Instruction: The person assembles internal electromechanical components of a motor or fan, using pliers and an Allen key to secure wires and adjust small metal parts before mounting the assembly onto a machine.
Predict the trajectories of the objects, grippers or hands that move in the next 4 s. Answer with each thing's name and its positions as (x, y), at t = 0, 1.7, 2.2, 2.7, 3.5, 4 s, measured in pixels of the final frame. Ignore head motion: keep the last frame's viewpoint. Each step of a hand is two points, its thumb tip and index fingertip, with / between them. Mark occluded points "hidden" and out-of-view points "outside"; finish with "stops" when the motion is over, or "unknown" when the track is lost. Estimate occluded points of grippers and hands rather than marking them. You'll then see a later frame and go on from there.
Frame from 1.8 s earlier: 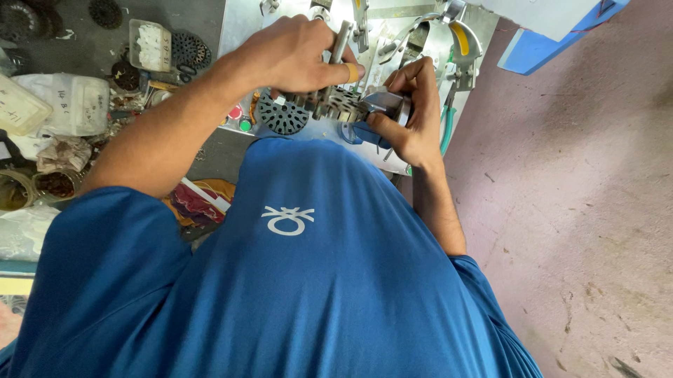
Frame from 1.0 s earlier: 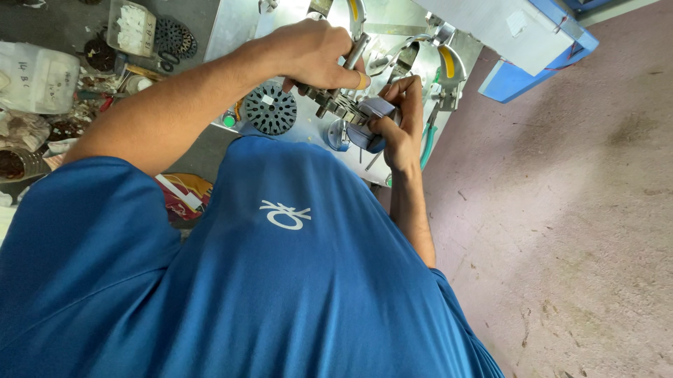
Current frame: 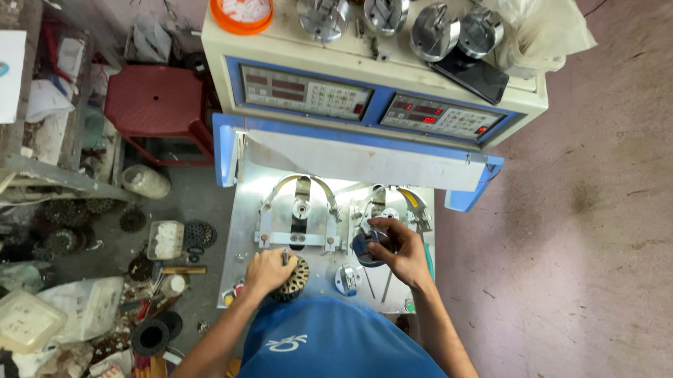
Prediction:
brown slotted stator with shaft: (289, 277) (285, 265) (287, 267) (280, 265) (330, 296) (316, 250)
round steel winding die: hidden hidden outside (399, 30) (373, 299) (353, 261)
left hand: (295, 258)/(289, 257) (290, 249)/(285, 257) (290, 252)/(289, 252) (284, 246)/(283, 245) (344, 270)/(329, 269) (329, 226)/(318, 229)
right hand: (370, 246)/(371, 222) (347, 4)/outside (341, 0)/outside (396, 44)/(404, 21) (370, 318)/(386, 290) (349, 268)/(354, 251)

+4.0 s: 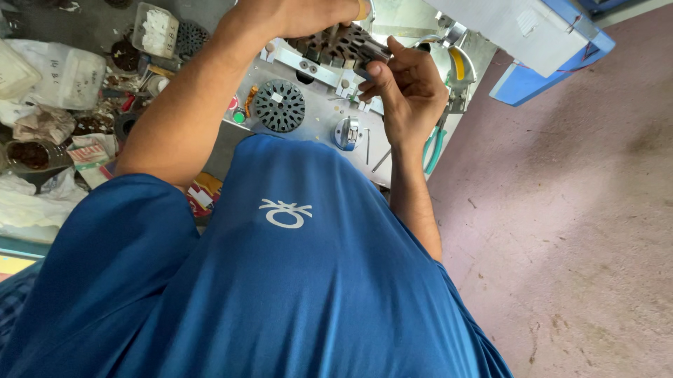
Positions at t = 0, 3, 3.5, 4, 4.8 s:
brown slotted stator with shaft: (331, 42) (269, 62) (268, 64) (261, 72) (256, 89)
left hand: (362, 7)/(344, 13) (275, 50)/(264, 56) (272, 52)/(263, 58) (268, 57)/(259, 61) (267, 78)/(256, 76)

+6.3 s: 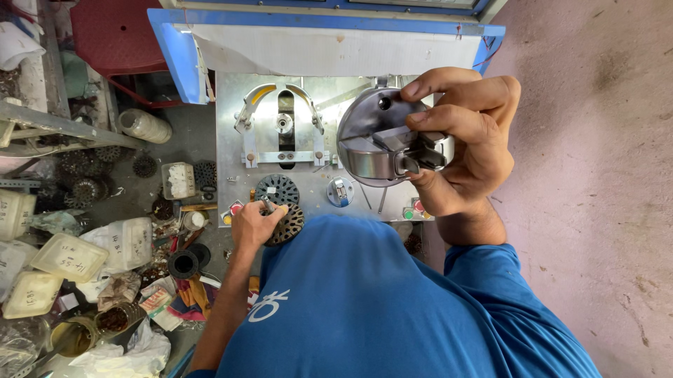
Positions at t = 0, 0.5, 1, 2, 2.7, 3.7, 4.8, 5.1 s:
brown slotted stator with shaft: (281, 223) (278, 221) (265, 195) (320, 188) stops
dark grey slotted stator core: (277, 192) (277, 192) (277, 192) (277, 192) (254, 210) (245, 234) (253, 227) (255, 227)
round steel winding die: (389, 136) (387, 148) (382, 203) (394, 227) (344, 224) (273, 232) (263, 232) (272, 231)
left hand: (283, 210)/(276, 209) (283, 207)/(275, 207) (257, 181)/(256, 183) (314, 219)/(300, 170) (255, 232)/(252, 188) (234, 254)/(249, 193) (235, 238)/(241, 192) (233, 238)/(238, 191)
right hand: (398, 164)/(417, 117) (411, 165)/(412, 122) (392, 183)/(377, 185) (404, 223)/(391, 213) (346, 226)/(344, 209) (276, 237)/(278, 208) (267, 236)/(272, 208) (276, 234)/(281, 206)

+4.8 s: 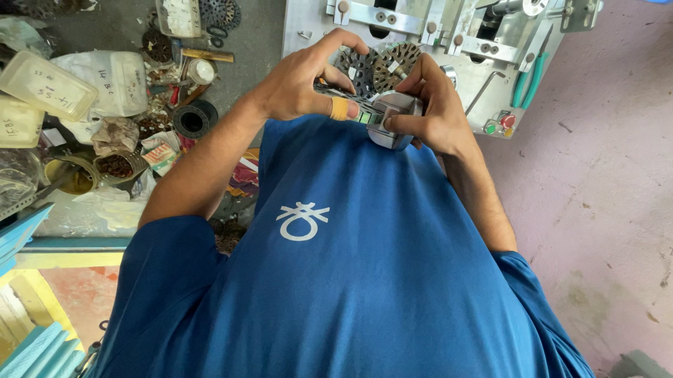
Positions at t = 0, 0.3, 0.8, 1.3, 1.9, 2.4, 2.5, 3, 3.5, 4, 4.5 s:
dark grey slotted stator core: (345, 103) (344, 103) (305, 48) (350, 64) (384, 70) stops
round steel winding die: (393, 120) (398, 120) (486, 131) (485, 150) (522, 133) (484, 122) (468, 122) (427, 129) (450, 104) (457, 87) (428, 71)
round steel winding die: (448, 77) (448, 77) (448, 77) (448, 77) (448, 77) (448, 77) (448, 77) (457, 90) (492, 96) (498, 99) (488, 96)
small Allen key: (460, 86) (460, 86) (460, 86) (460, 86) (460, 86) (460, 86) (460, 86) (460, 86) (465, 88) (470, 90) (475, 93)
left hand: (351, 119)/(362, 51) (347, 118)/(354, 48) (324, 74)/(291, 20) (353, 94)/(361, 47) (470, 117)/(474, 71) (505, 131)/(507, 101) (495, 147)/(492, 114) (450, 142)/(442, 123) (460, 125)/(468, 115) (469, 110)/(492, 79) (484, 116)/(501, 77)
right hand: (391, 125)/(407, 88) (398, 123)/(413, 86) (481, 131)/(502, 102) (486, 153)/(507, 127) (528, 138)/(558, 111) (529, 149)/(549, 109) (522, 134)/(538, 102) (456, 99)/(478, 78) (489, 119)/(512, 93) (479, 113)/(485, 109) (476, 107)/(491, 102)

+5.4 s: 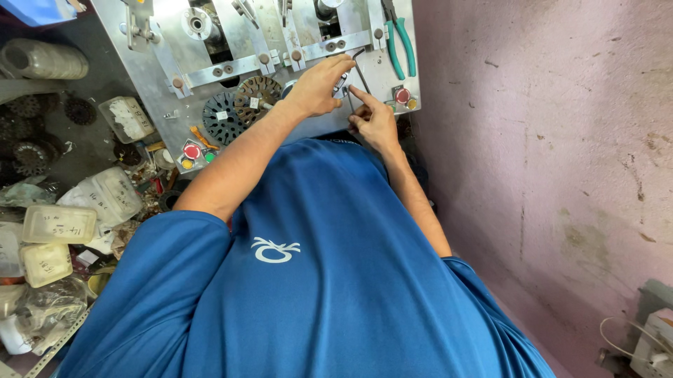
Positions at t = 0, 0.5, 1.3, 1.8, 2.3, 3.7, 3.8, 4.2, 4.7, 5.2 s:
round steel winding die: (338, 84) (335, 89) (337, 90) (341, 92) (336, 87) (339, 70) (339, 70) (339, 70) hidden hidden
small Allen key: (350, 101) (344, 102) (354, 104) (352, 103) (353, 92) (360, 87) (360, 87) (360, 87) hidden hidden
black smartphone: hidden hidden hidden hidden hidden hidden outside outside (6, 179) outside
left hand: (337, 101)/(352, 64) (336, 112)/(344, 64) (339, 113)/(346, 64) (343, 113)/(342, 64) (340, 104)/(336, 57) (268, 186)/(263, 183) (258, 184)/(252, 183) (210, 209)/(202, 210) (40, 270)/outside outside
right hand: (352, 118)/(350, 87) (341, 117)/(347, 88) (360, 120)/(350, 88) (351, 117)/(351, 87) (360, 109)/(345, 79) outside outside outside (32, 156)/(59, 177) outside

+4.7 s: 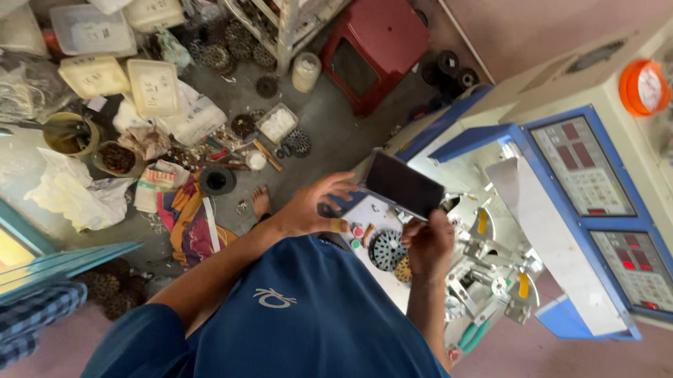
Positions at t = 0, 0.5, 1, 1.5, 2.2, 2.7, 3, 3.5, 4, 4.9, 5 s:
black smartphone: (403, 185) (140, 71) (99, 60) (71, 38) outside outside outside outside outside outside outside
left hand: (348, 224)/(350, 173) (145, 61)/(163, 59) (70, 50)/(99, 44) (33, 30)/(62, 22) outside outside outside outside outside outside outside
right hand: (441, 217)/(424, 228) (287, 59)/(286, 61) outside outside outside outside outside outside outside outside outside

